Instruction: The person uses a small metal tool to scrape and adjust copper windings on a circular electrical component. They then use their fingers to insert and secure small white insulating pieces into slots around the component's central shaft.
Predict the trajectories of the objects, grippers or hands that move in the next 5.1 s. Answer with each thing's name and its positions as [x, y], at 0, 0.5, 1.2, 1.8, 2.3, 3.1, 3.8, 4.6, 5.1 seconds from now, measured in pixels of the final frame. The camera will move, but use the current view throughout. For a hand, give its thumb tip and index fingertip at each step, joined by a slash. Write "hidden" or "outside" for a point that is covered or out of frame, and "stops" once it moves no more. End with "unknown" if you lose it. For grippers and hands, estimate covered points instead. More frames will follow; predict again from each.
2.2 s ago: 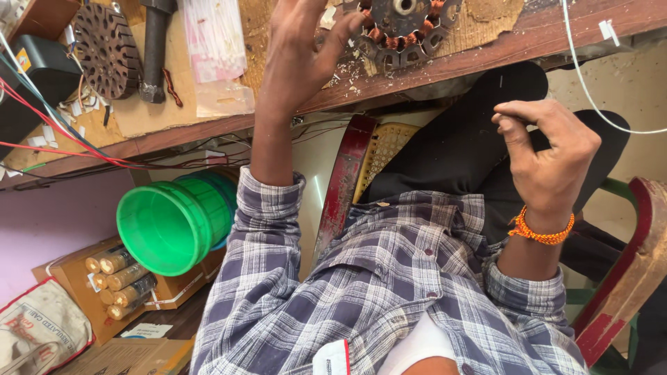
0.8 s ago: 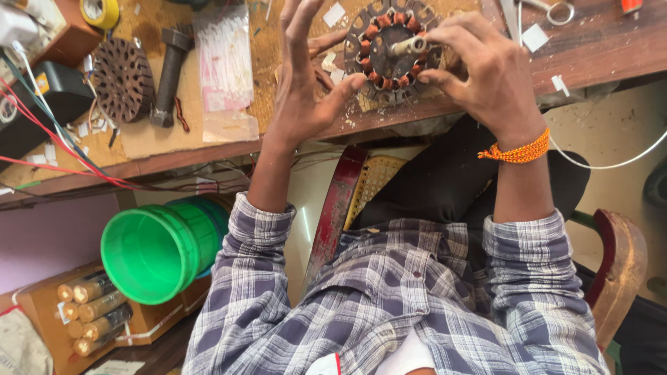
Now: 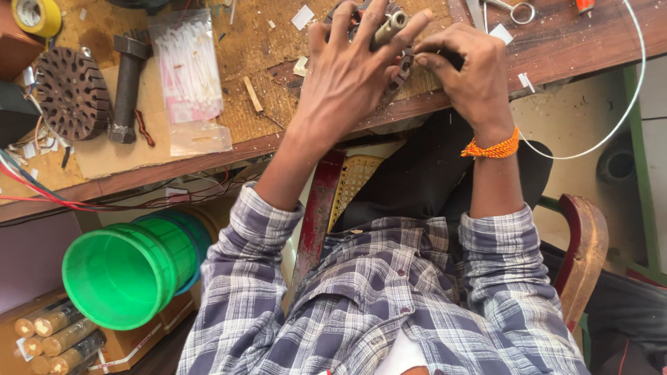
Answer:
copper-wound stator with central shaft: [370, 44] [373, 46] [362, 50] [358, 51] [372, 39] [370, 37] [372, 26] [366, 32] [367, 36]
left hand: [394, 68]/[426, 15] [387, 67]/[418, 16] [376, 67]/[421, 30] [380, 62]/[408, 20] [400, 56]/[407, 30] [404, 47]/[405, 23] [408, 35]/[406, 20] [403, 31]/[394, 12] [406, 32]/[395, 24]
right hand: [418, 59]/[426, 47] [415, 70]/[422, 42] [396, 68]/[422, 53] [401, 56]/[407, 41] [416, 41]/[416, 33] [420, 37]/[420, 31] [420, 29]/[427, 23] [410, 32]/[412, 14] [419, 20]/[420, 27]

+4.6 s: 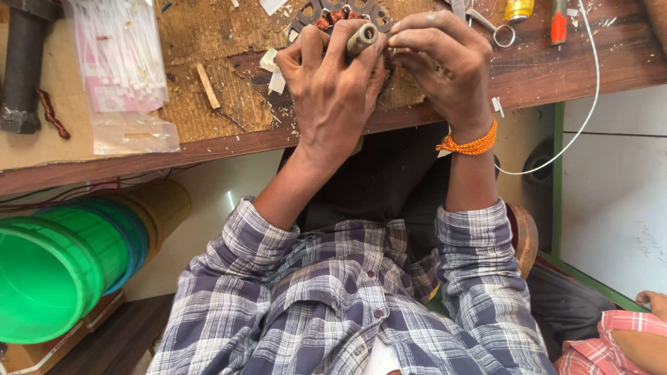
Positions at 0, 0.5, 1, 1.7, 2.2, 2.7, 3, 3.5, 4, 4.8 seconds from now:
copper-wound stator with central shaft: [344, 49] [346, 54] [341, 59] [333, 62] [333, 47] [339, 42] [337, 41] [339, 36] [350, 31] [356, 23]
left hand: [382, 52]/[376, 31] [387, 54]/[375, 44] [382, 60]/[373, 44] [372, 66]/[365, 51] [371, 58]/[366, 36] [376, 58]/[370, 40] [377, 52]/[372, 34] [379, 45]/[374, 30] [388, 45]/[385, 27] [393, 44]/[393, 24]
right hand: [389, 54]/[395, 36] [399, 41]/[399, 48] [385, 56]/[394, 37] [397, 37]/[388, 45] [388, 50]/[382, 38] [396, 26]/[393, 19] [392, 52]/[386, 32] [388, 42]/[391, 24] [400, 25]/[393, 42] [409, 44]/[405, 24]

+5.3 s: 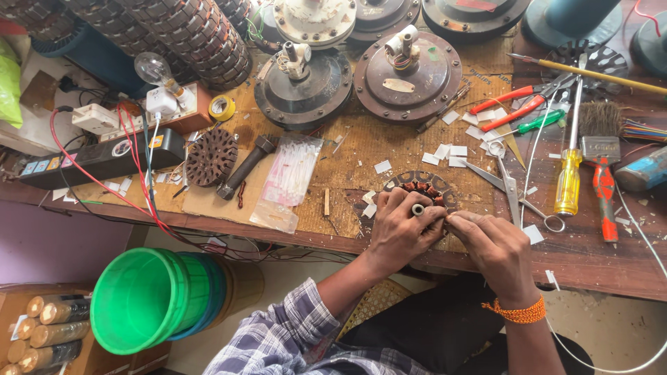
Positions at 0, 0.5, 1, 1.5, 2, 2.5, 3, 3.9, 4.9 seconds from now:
right hand: [456, 229]/[454, 216] [455, 223]/[458, 215] [459, 219]/[458, 201] [449, 229]/[447, 218] [455, 221]/[460, 216] [456, 228]/[449, 210] [450, 226]/[453, 217] [447, 230]/[447, 220] [458, 223]/[454, 222]

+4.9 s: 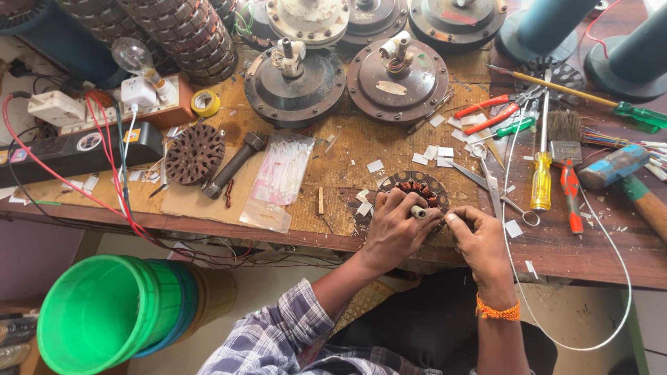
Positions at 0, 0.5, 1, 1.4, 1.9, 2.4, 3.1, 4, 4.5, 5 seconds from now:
right hand: [448, 218]/[444, 218] [450, 221]/[448, 203] [449, 226]/[448, 214] [447, 217]/[451, 213] [449, 222]/[449, 202] [446, 224]/[449, 215] [453, 224]/[450, 205] [455, 210]/[447, 218] stops

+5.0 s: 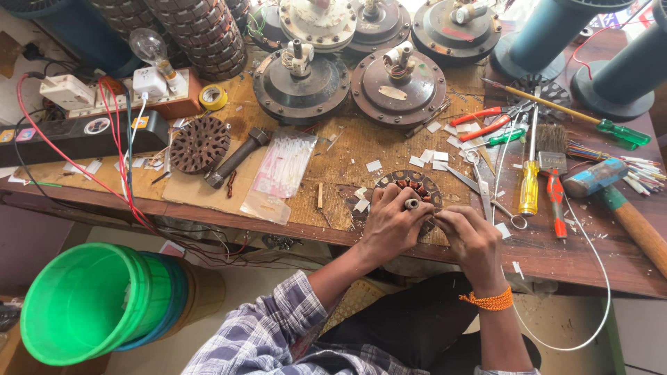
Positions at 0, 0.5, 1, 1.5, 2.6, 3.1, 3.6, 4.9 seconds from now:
copper-wound stator with central shaft: [407, 202] [410, 203] [409, 202] [408, 200] [413, 211] [408, 220] [404, 226] [408, 222]
left hand: [425, 219]/[431, 210] [427, 223]/[433, 211] [426, 221]/[432, 210] [427, 220]/[431, 210] [434, 234]/[434, 225] [429, 243]/[432, 232] stops

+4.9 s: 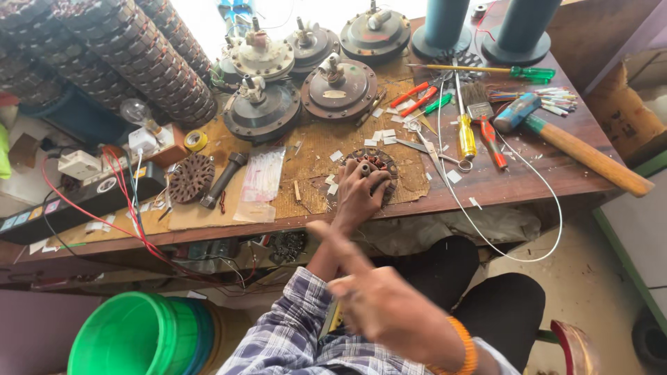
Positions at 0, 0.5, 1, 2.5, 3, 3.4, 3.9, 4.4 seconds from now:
right hand: [351, 284]/[338, 237] [417, 276]/[411, 245] [416, 284]/[410, 276] [425, 282]/[426, 275] [402, 294]/[393, 272] [414, 200]/[410, 188] [397, 186]/[406, 153] [398, 181]/[389, 176]

